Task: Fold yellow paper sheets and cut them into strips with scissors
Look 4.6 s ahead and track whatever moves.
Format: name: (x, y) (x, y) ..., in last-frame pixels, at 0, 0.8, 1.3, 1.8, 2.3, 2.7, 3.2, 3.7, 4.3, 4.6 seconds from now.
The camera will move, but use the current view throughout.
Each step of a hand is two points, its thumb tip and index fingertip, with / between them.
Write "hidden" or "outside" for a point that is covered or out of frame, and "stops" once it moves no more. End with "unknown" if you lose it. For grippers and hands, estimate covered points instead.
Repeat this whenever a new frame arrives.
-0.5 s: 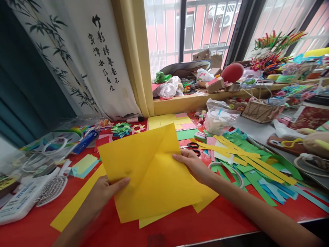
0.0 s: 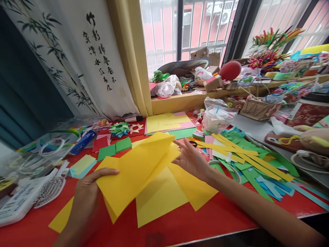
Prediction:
large golden-yellow paper sheet: (136, 172) (157, 196) (167, 194) (174, 195) (178, 195) (182, 196) (187, 199) (181, 202) stops
left hand: (114, 177)/(117, 172) (163, 140)/(165, 134) (161, 140)/(158, 144) (167, 144)/(164, 149) (169, 144)/(166, 148) (171, 144)/(168, 148) (157, 156)/(154, 155) (153, 165)/(151, 162) (155, 167)/(152, 164) (155, 166)/(153, 163)
right hand: (182, 141)/(170, 140) (173, 154)/(168, 145) (175, 152)/(170, 153) (182, 144)/(177, 155) (181, 146)/(179, 156) (182, 146)/(182, 155) (180, 151)/(178, 158) (175, 155)/(174, 162) (176, 154)/(178, 165) (176, 154)/(180, 165)

